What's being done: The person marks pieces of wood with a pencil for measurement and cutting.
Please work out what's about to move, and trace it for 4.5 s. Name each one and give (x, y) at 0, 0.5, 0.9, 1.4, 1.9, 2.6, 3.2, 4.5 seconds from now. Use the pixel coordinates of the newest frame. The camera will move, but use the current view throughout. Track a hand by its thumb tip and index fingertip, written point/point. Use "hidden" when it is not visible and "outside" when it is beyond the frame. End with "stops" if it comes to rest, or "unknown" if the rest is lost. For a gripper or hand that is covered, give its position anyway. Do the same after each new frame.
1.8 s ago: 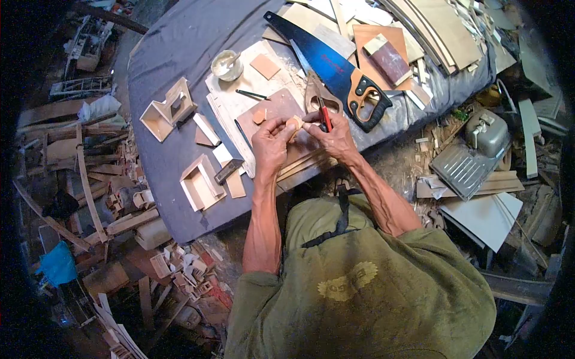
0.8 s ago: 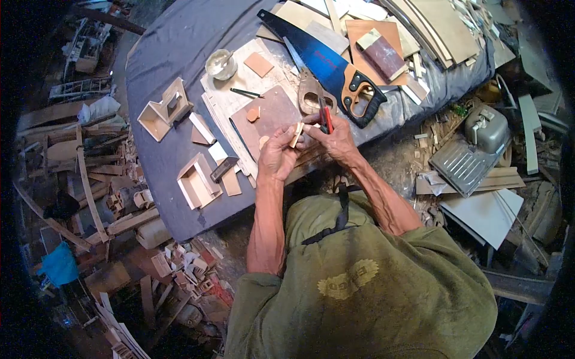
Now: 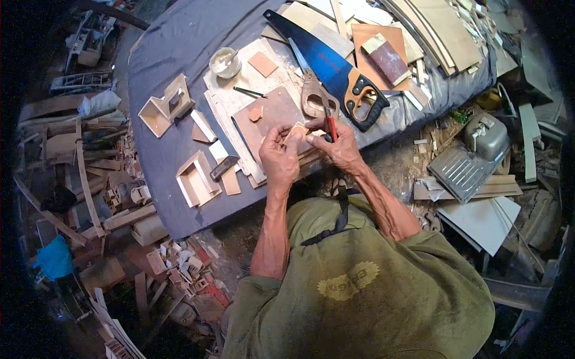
red utility knife: (331, 125) (320, 138) (323, 131) (327, 127) (326, 130) (323, 129) (331, 124) (328, 121)
right hand: (310, 139)/(310, 128) (304, 153)/(302, 134) (304, 142)/(306, 126) (304, 138)/(309, 125) (305, 144)/(309, 124) (309, 147)/(307, 130) (313, 139)/(313, 130) (309, 138)/(311, 136)

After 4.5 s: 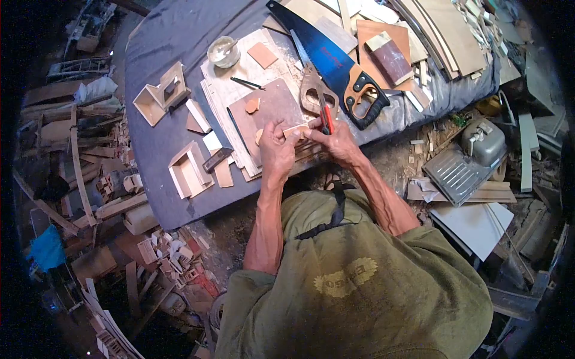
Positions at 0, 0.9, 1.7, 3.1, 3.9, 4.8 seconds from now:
red utility knife: (327, 118) (315, 115) (303, 103) (303, 104) (306, 123) (307, 121)
small rectangular plywood strip: (296, 131) (286, 131) (258, 114) (261, 118) stops
rough-cut plywood disc: hidden hidden (286, 105) (287, 109) (292, 124) (293, 125)
small plywood disc: (252, 106) (252, 106) (252, 106) (237, 104) hidden hidden
left hand: (298, 130)/(289, 118) (289, 129)/(276, 117) (252, 114)/(251, 111) (237, 113)/(230, 101) (284, 133)/(273, 118) (287, 129)/(281, 124)
right hand: (306, 133)/(308, 131) (296, 130)/(297, 126) (285, 112)/(291, 104) (285, 114)/(292, 104) (294, 129)/(301, 119) (296, 128)/(302, 119)

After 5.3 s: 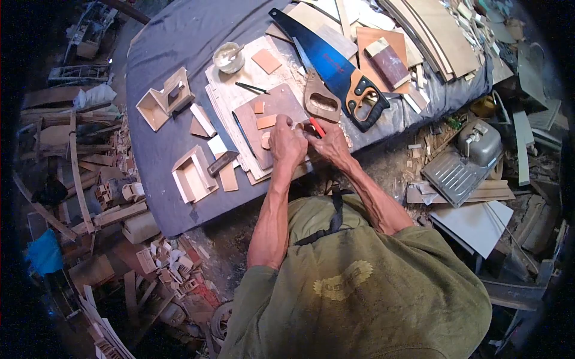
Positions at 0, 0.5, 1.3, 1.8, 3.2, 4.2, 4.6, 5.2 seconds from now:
red utility knife: (317, 127) (320, 132) (329, 126) (333, 125) (328, 147) stops
rough-cut plywood disc: (299, 127) (300, 131) (303, 132) (304, 132) (308, 132) stops
left hand: (299, 127)/(291, 122) (303, 133)/(302, 130) (303, 131)/(305, 129) (303, 130)/(303, 124) (308, 132)/(297, 128) (312, 139)/(304, 128) (304, 130)/(299, 123) (310, 141)/(299, 132)
right hand: (306, 135)/(305, 124) (308, 141)/(306, 124) (312, 138)/(312, 129) (314, 138)/(313, 128) (330, 158)/(336, 156) (325, 157)/(331, 157) (326, 158)/(331, 156) (331, 160)/(331, 155)

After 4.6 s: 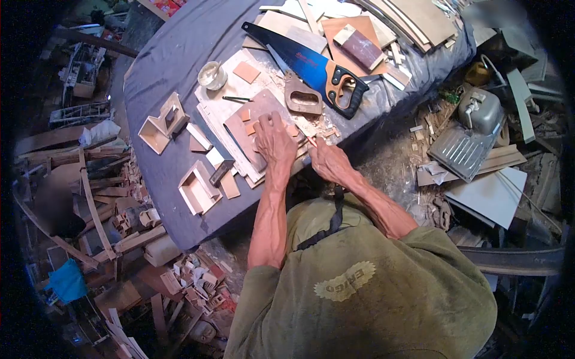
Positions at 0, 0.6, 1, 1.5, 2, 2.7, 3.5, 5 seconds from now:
left hand: (285, 127)/(279, 121) (295, 137)/(283, 131) (295, 132)/(283, 130) (293, 130)/(287, 133) (296, 130)/(288, 129) (295, 128)/(287, 128) (296, 133)/(285, 123) (296, 134)/(285, 129)

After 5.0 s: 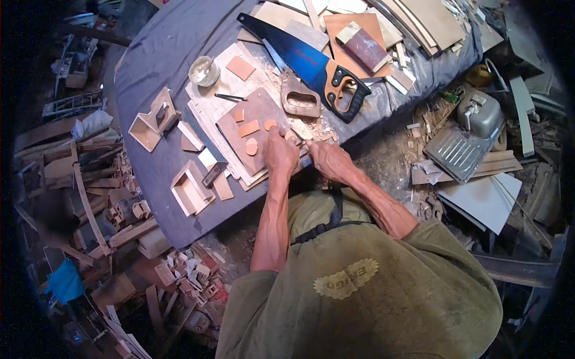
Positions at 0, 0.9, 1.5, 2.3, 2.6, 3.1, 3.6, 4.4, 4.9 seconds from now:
red utility knife: (305, 142) (307, 141) (306, 142) (311, 149) (306, 154) (306, 156) (305, 150) stops
right hand: (311, 146)/(318, 149) (315, 152)/(316, 151) (312, 151)/(315, 150) (316, 157)/(318, 160) (311, 165)/(312, 160) (309, 169)/(314, 161) (311, 154)/(313, 168) (312, 159)/(318, 161) (309, 156)/(314, 163)

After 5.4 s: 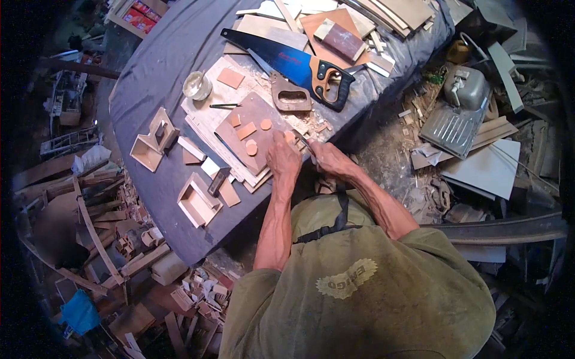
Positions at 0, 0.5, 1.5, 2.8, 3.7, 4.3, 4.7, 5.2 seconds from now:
red utility knife: (305, 143) (306, 136) (302, 136) (297, 133) (307, 138) (310, 135) (308, 135) (305, 141)
rough-cut plywood disc: (289, 137) (287, 135) (285, 136) (280, 130) (279, 131) (278, 133) stops
left hand: (291, 144)/(283, 138) (286, 138)/(281, 132) (290, 138)/(282, 134) (280, 133)/(277, 128) (282, 136)/(271, 124) (284, 137)/(264, 117) (284, 139)/(259, 118) (287, 141)/(274, 124)
right hand: (313, 153)/(315, 151) (308, 142)/(316, 145) (307, 143)/(315, 143) (303, 144)/(309, 141) (309, 147)/(316, 151) (316, 143)/(321, 148) (315, 142)/(319, 147) (311, 141)/(318, 152)

